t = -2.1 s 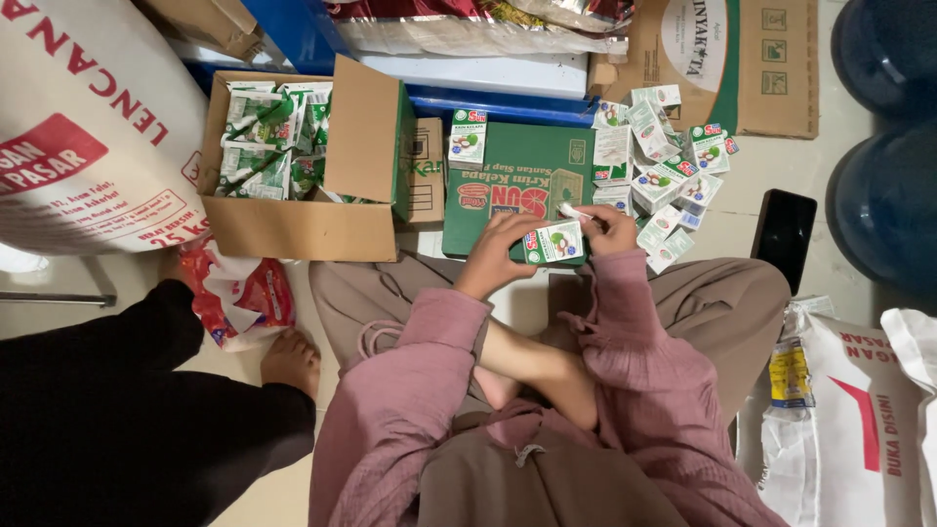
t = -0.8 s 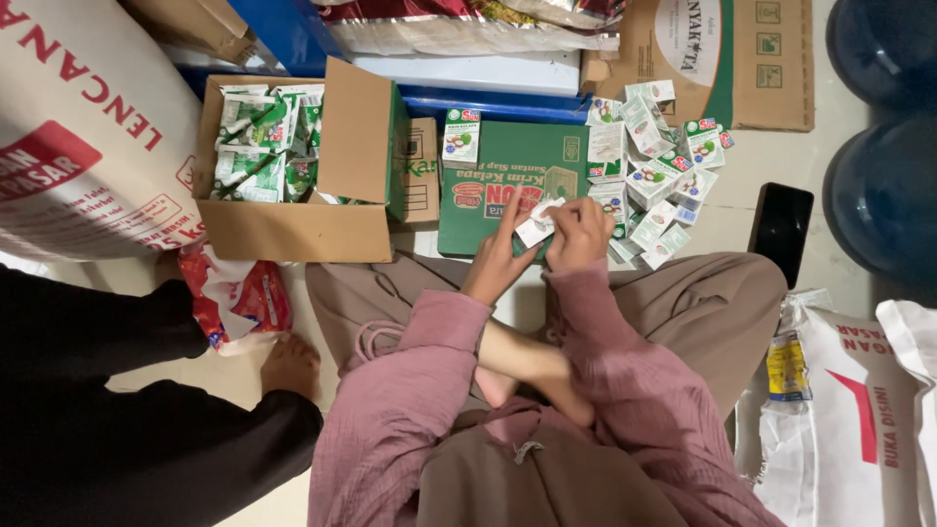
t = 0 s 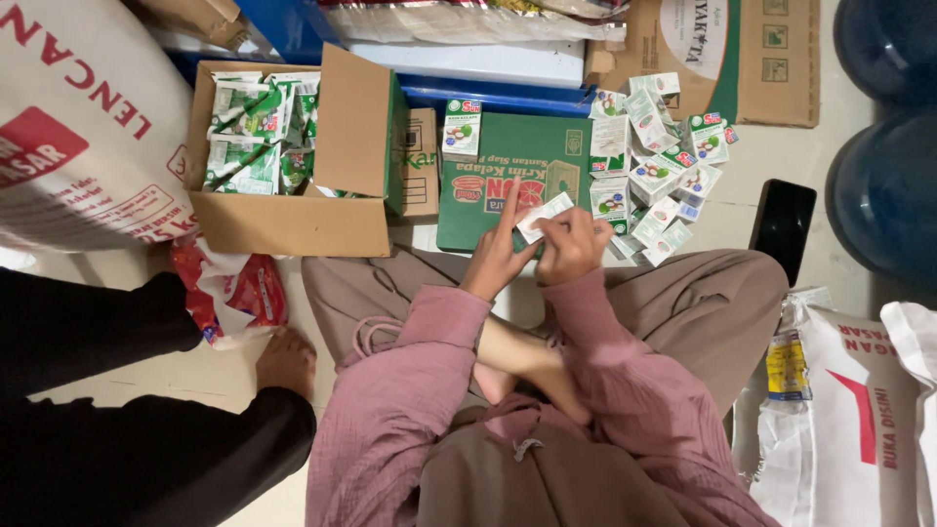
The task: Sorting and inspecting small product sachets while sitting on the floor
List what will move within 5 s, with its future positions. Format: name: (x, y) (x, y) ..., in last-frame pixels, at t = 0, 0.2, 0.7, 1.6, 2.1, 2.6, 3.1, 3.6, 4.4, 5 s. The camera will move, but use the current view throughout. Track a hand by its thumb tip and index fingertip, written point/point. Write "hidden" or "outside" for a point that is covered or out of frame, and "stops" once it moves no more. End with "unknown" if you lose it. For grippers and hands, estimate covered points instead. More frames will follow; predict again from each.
crumpled white tissue: (532, 228) (528, 233) (520, 247) (531, 220) (528, 221) (529, 224) (533, 219) (527, 222) stops
left hand: (540, 246)/(517, 178) (540, 245)/(515, 176) (530, 250)/(512, 175) (544, 245)/(537, 211) (548, 249)/(535, 188) (544, 249)/(522, 177) stops
right hand: (552, 221)/(537, 228) (563, 219)/(552, 229) (533, 234)/(531, 247) (539, 221)/(534, 229) (539, 223)/(531, 228) (541, 220)/(538, 228) (548, 216)/(537, 224) (539, 224)/(527, 231) (547, 222)/(536, 231) (536, 226)/(527, 228)

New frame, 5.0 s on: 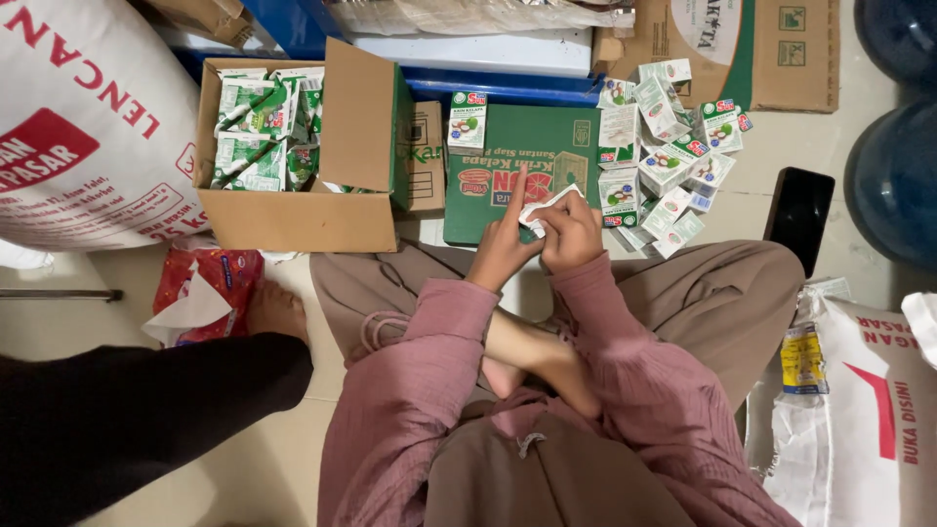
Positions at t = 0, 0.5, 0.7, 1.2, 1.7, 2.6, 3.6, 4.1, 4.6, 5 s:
crumpled white tissue: (530, 215) (583, 199) (540, 229) (546, 216) (552, 202) (555, 198) (537, 216) hidden hidden hidden
left hand: (551, 240)/(525, 164) (550, 238)/(524, 165) (545, 241)/(523, 164) (547, 241)/(526, 166) (552, 240)/(535, 172) (550, 237)/(546, 199) stops
right hand: (542, 219)/(533, 220) (591, 204)/(576, 208) (557, 212)/(544, 228) (570, 209)/(556, 219) (561, 207)/(545, 209) (559, 209)/(550, 209) (555, 217)/(540, 220) (555, 221)/(540, 220) (553, 211)/(545, 213) (547, 219)/(535, 217)

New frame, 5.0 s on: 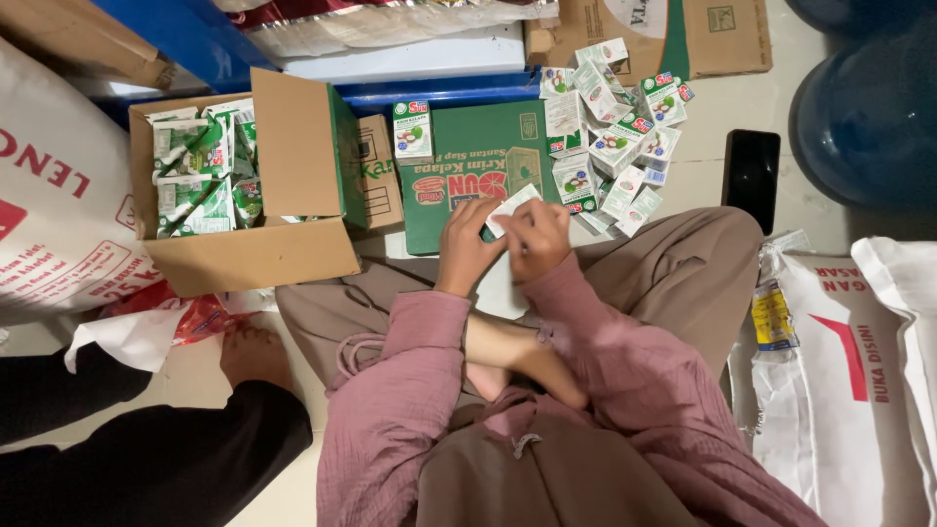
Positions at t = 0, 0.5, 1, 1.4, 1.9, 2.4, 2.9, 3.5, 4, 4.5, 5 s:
small green and white coconut cream carton: (512, 211) (517, 219) (509, 213) (510, 212) (512, 209) (493, 213) (476, 208) (497, 223) (494, 223) (492, 225) (500, 232)
crumpled white tissue: hidden (539, 190) (536, 196) (544, 210) (552, 199) (490, 245) (493, 235) (516, 212) (500, 217) (506, 203) (529, 193)
left hand: (513, 228)/(504, 203) (522, 234)/(508, 205) (508, 225)/(498, 200) (507, 227)/(497, 202) (514, 231)/(492, 197) (480, 209)/(484, 186) (461, 199)/(465, 185) (486, 213)/(487, 190) (488, 213)/(495, 186) (482, 213)/(493, 191) (490, 221)/(498, 193)
right hand: (509, 220)/(497, 220) (544, 195)/(542, 183) (537, 202)/(537, 193) (542, 203)/(540, 197) (558, 201)/(554, 192) (502, 240)/(494, 237) (494, 243)/(490, 229) (519, 224)/(514, 212) (510, 224)/(498, 225) (514, 212)/(505, 218) (535, 208)/(525, 204)

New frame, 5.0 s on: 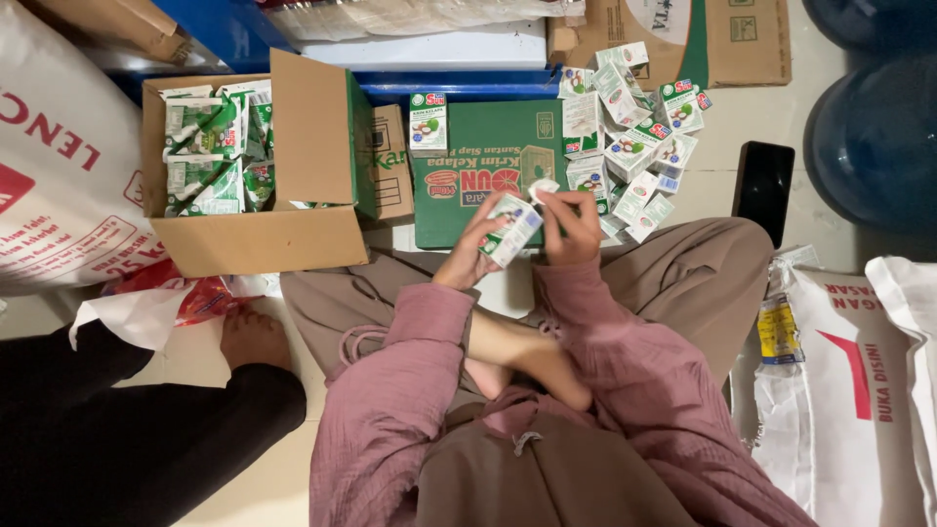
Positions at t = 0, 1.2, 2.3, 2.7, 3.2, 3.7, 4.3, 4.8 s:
small green and white coconut cream carton: (511, 228) (509, 229) (505, 219) (502, 221) (509, 227) (515, 220) (494, 203) (489, 200)
crumpled white tissue: (543, 190) (545, 203) (534, 214) (530, 220) (546, 214) (548, 207) (517, 224) (509, 221)
left hand: (501, 217)/(510, 189) (509, 221)/(512, 183) (506, 215)/(500, 179) (506, 213)/(502, 179) (521, 225)/(514, 179) (520, 224)/(508, 176) (492, 203)/(471, 173) (484, 198)/(467, 175)
right hand: (549, 206)/(539, 201) (547, 213)/(545, 204) (536, 218)/(536, 215) (530, 225)/(527, 222) (549, 210)/(546, 203) (559, 208)/(554, 200) (519, 234)/(515, 225) (518, 230)/(509, 226)

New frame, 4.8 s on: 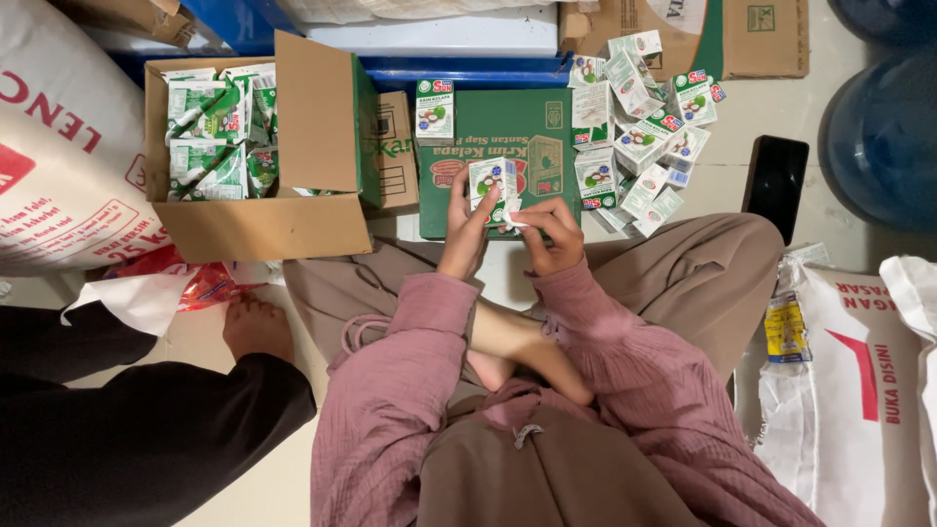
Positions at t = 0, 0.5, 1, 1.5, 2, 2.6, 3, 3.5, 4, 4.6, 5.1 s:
small green and white coconut cream carton: (493, 190) (494, 192) (486, 191) (489, 190) (485, 189) (498, 197) (491, 192) (488, 191) (498, 199) (492, 199) (520, 211)
crumpled white tissue: (512, 212) (507, 220) (509, 215) (518, 210) (509, 213) (519, 215) (511, 213) (501, 222) (506, 225) (514, 213) (550, 191)
left hand: (488, 188)/(471, 164) (493, 191)/(473, 164) (487, 189)/(471, 166) (489, 188)/(473, 166) (483, 185)/(468, 164) (500, 190)/(486, 168) (488, 184)/(478, 166) (484, 187)/(478, 172) (493, 191)/(488, 174) (494, 194)/(477, 169) (530, 221)/(507, 176)
right hand: (522, 221)/(513, 217) (516, 227)/(507, 224) (518, 224)/(512, 219) (523, 217)/(518, 213) (521, 217)/(514, 212) (523, 222)/(517, 216) (522, 221)/(512, 216) (515, 230)/(503, 226) (519, 226)/(508, 225) (519, 223)/(514, 217) (549, 202)/(551, 197)

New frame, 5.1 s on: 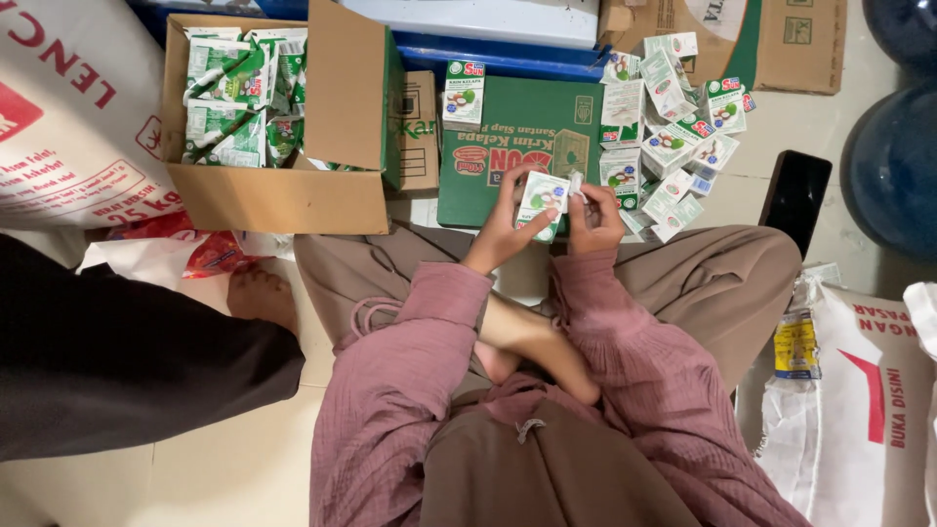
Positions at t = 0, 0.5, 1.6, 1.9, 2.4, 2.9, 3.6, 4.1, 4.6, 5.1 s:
small green and white coconut cream carton: (543, 203) (544, 203) (526, 196) (528, 195) (529, 199) (536, 201) (530, 196) (534, 200) (526, 190) (524, 199)
left hand: (553, 214)/(534, 166) (555, 218)/(535, 166) (534, 212)/(529, 182) (533, 211)/(529, 177) (533, 218)/(534, 183) (545, 218)/(540, 186) (537, 209)/(531, 181) (545, 217)/(536, 182) (540, 211)/(529, 177) (538, 213)/(530, 183)

